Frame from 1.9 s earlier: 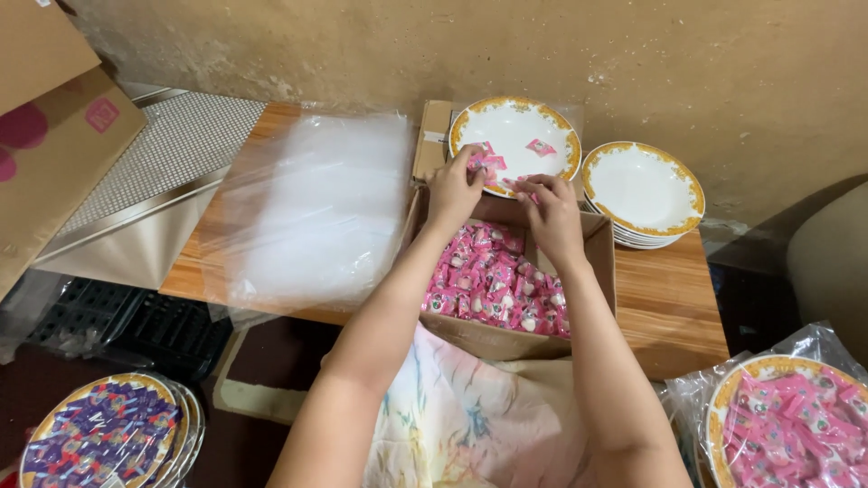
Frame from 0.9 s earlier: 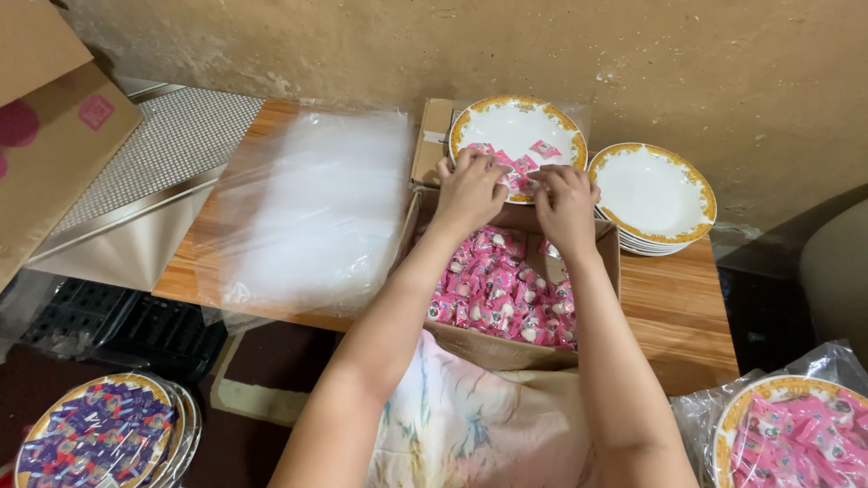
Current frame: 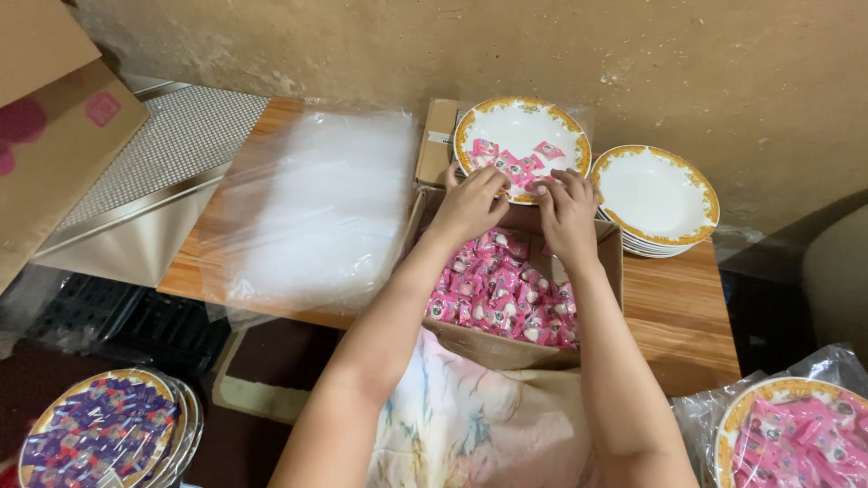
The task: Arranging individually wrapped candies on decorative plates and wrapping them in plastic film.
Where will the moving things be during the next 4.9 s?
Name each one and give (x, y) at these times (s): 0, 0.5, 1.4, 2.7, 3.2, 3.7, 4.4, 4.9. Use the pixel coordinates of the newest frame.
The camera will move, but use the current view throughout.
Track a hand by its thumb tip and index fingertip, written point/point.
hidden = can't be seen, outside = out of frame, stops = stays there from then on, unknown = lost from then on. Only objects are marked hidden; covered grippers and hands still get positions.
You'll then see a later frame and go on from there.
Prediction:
small bunch of pink wrapped candies: hidden hidden hidden hidden (479, 231) (481, 210) (486, 161) (509, 166)
small bunch of pink wrapped candies: hidden hidden hidden hidden (537, 253) (528, 235) (548, 191) (542, 181)
left hand: (503, 200)/(505, 190) (499, 216)/(510, 190) (492, 209)/(504, 192) (465, 243)/(478, 234) (478, 226)/(490, 221) (471, 196)/(487, 196) (487, 175)/(490, 145) (496, 183)/(520, 163)
right hand: (540, 188)/(537, 186) (560, 194)/(557, 186) (498, 299)/(505, 264) (523, 278)/(517, 260) (531, 267)/(528, 241) (537, 244)/(541, 230) (548, 203)/(547, 194) (551, 212)/(539, 183)

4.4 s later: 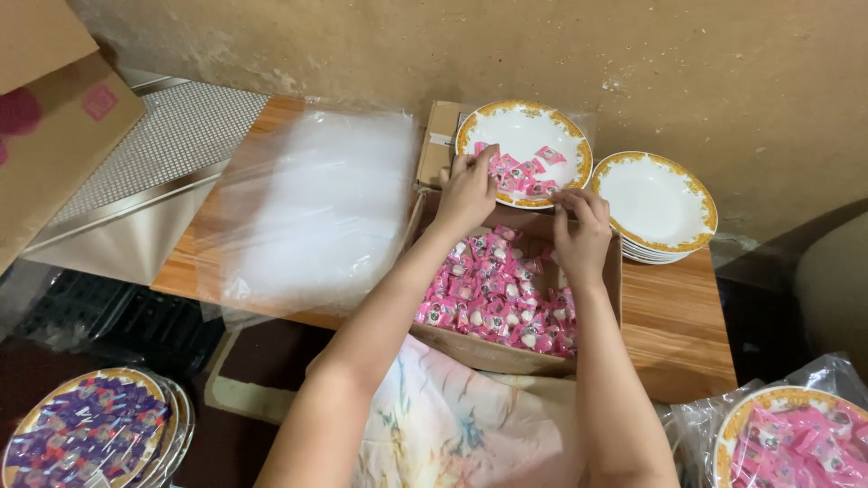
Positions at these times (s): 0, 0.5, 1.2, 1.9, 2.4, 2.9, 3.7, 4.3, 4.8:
small bunch of pink wrapped candies: (494, 165) (517, 171) (495, 169) (498, 169) (501, 164) hidden hidden hidden hidden
small bunch of pink wrapped candies: (557, 197) (551, 185) (549, 184) (530, 182) (549, 181) hidden hidden hidden hidden
left hand: (495, 179)/(499, 149) (504, 188)/(528, 167) (483, 176)/(489, 166) (485, 192)/(492, 178) (494, 168)/(493, 158) (524, 189)/(524, 176) (515, 162)/(516, 145) (514, 177)/(514, 162) (507, 170)/(512, 138)
right hand: (557, 208)/(556, 199) (559, 217)/(548, 188) (554, 220)/(544, 191) (515, 210)/(515, 191) (549, 185)/(554, 184) (540, 185)/(548, 175) (543, 168)/(547, 156) (533, 173)/(538, 149) (529, 171)/(534, 154)

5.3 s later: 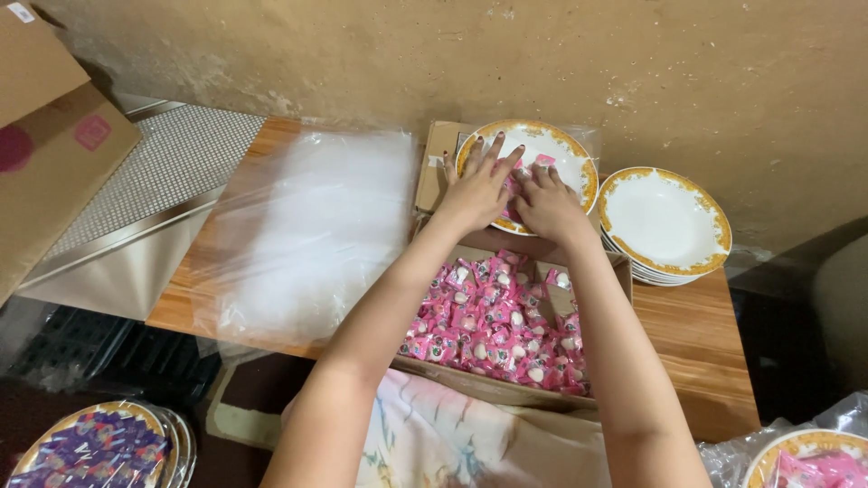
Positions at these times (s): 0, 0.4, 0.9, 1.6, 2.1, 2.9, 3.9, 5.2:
small bunch of pink wrapped candies: hidden hidden hidden (482, 302) (481, 271) (469, 257) (506, 194) (506, 191)
small bunch of pink wrapped candies: hidden hidden hidden (510, 308) (523, 286) (537, 275) (546, 216) (534, 200)
left hand: (502, 189)/(520, 149) (502, 194)/(515, 172) (473, 332)/(486, 281) (471, 315)/(488, 289) (480, 288)/(491, 253) (479, 272)/(489, 244) (503, 222)/(504, 186) (513, 228)/(512, 206)
right hand: (515, 197)/(520, 177) (527, 185)/(524, 164) (538, 297)/(544, 288) (500, 331)/(502, 301) (517, 298)/(519, 283) (526, 293)/(537, 252) (544, 219)/(548, 206) (549, 200)/(548, 194)

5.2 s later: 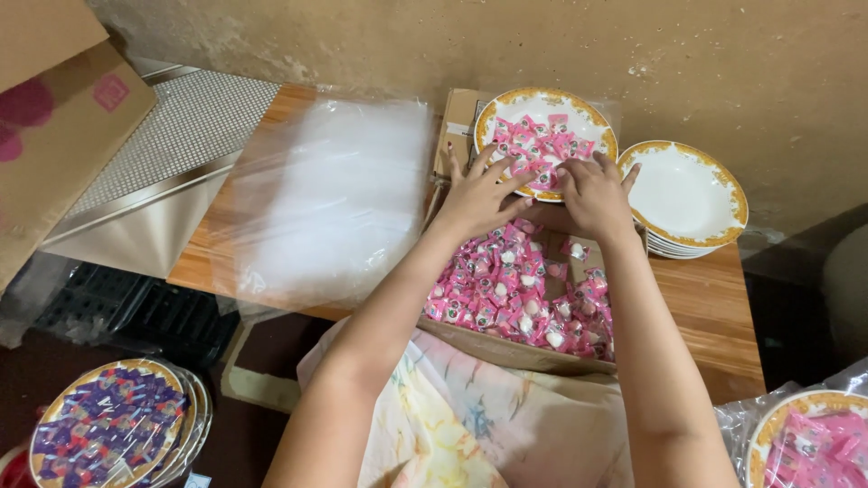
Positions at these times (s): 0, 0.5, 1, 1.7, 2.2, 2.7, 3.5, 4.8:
small bunch of pink wrapped candies: (523, 165) (518, 154) (508, 137) hidden hidden hidden hidden hidden
small bunch of pink wrapped candies: (549, 176) (543, 171) (545, 157) hidden hidden hidden hidden hidden
small bunch of pink wrapped candies: hidden hidden hidden hidden (497, 261) (488, 235) (495, 191) (493, 153)
small bunch of pink wrapped candies: hidden hidden hidden hidden (520, 275) (541, 258) (555, 249) (540, 234)
left hand: (529, 201)/(528, 181) (530, 185)/(521, 168) (520, 166)/(508, 151) (469, 277)/(468, 244) (486, 264)/(498, 257) (486, 247)/(496, 233) (485, 190)/(513, 176) (487, 156)/(493, 151)
right hand: (565, 176)/(563, 170) (551, 184)/(546, 154) (542, 177)/(539, 153) (562, 282)/(567, 256) (517, 297)/(515, 267) (537, 276)/(530, 242) (548, 258)/(545, 241) (551, 239)/(547, 224)

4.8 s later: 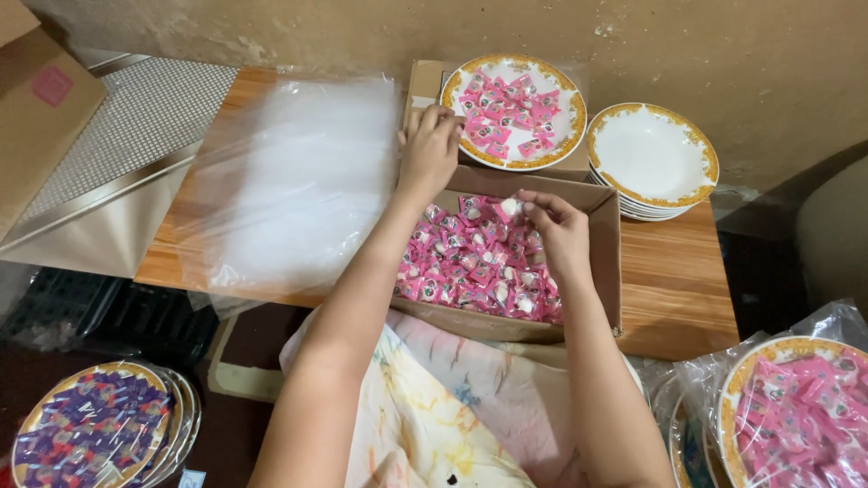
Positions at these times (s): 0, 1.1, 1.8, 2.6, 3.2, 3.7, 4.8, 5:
small bunch of pink wrapped candies: (464, 127) hidden (506, 155) (507, 139) hidden hidden hidden hidden
small bunch of pink wrapped candies: (513, 207) (590, 178) (538, 156) (537, 149) hidden hidden hidden hidden
small bunch of pink wrapped candies: hidden hidden hidden hidden hidden (468, 232) (462, 132) (472, 137)
small bunch of pink wrapped candies: hidden hidden hidden hidden hidden (505, 243) (520, 231) (520, 233)
left hand: (458, 131)/(464, 126) (454, 193)/(454, 186) (506, 187)/(510, 166) (508, 171)/(504, 152) (450, 226)/(454, 205) (449, 247)/(467, 238) (466, 143)/(468, 118) (473, 150)/(480, 131)
right hand: (524, 212)/(520, 197) (597, 182)/(587, 157) (546, 175)/(529, 159) (552, 169)/(541, 142) (533, 231)/(540, 220) (502, 263)/(494, 246) (519, 235)/(517, 232) (519, 235)/(517, 234)

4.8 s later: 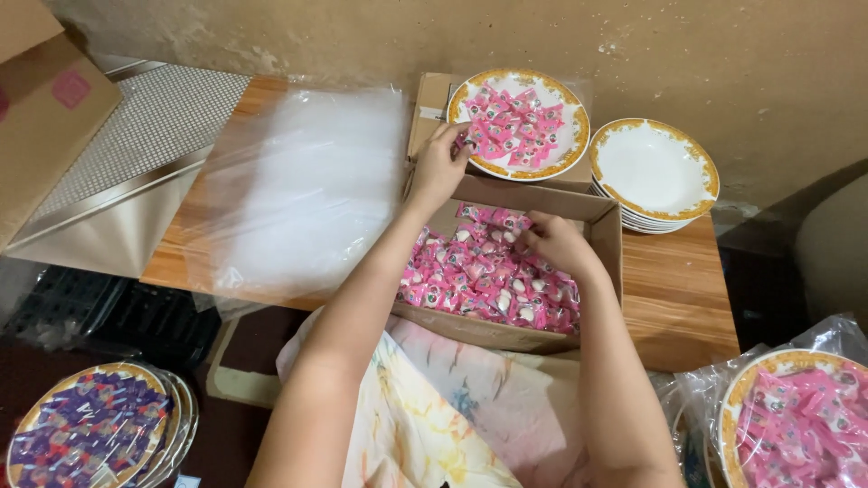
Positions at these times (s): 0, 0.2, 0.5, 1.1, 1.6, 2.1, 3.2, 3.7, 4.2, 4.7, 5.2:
small bunch of pink wrapped candies: (468, 138) (477, 144) (476, 133) (499, 151) (495, 146) (483, 145) hidden hidden hidden hidden hidden
small bunch of pink wrapped candies: (523, 236) (523, 238) (525, 225) (580, 174) (568, 161) (559, 167) (539, 160) hidden hidden hidden hidden
small bunch of pink wrapped candies: hidden hidden hidden hidden hidden hidden hidden hidden (470, 250) (469, 222) (465, 228)
small bunch of pink wrapped candies: hidden hidden hidden hidden hidden hidden hidden hidden (497, 256) (521, 236) (527, 235)
left hand: (471, 149)/(474, 126) (478, 156)/(485, 138) (476, 151)/(481, 124) (503, 174)/(505, 164) (497, 176)/(498, 163) (482, 178)/(488, 161) (459, 191)/(463, 179) (454, 246)/(460, 223) (457, 272)/(469, 251) (465, 237)/(479, 218) (453, 242)/(474, 239)
right hand: (522, 240)/(520, 237) (522, 240)/(520, 238) (525, 237)/(524, 229) (576, 184)/(581, 179) (577, 171)/(575, 140) (556, 189)/(555, 166) (546, 187)/(542, 157) (554, 224)/(557, 218) (500, 286)/(499, 266) (520, 256)/(514, 235) (524, 247)/(524, 227)

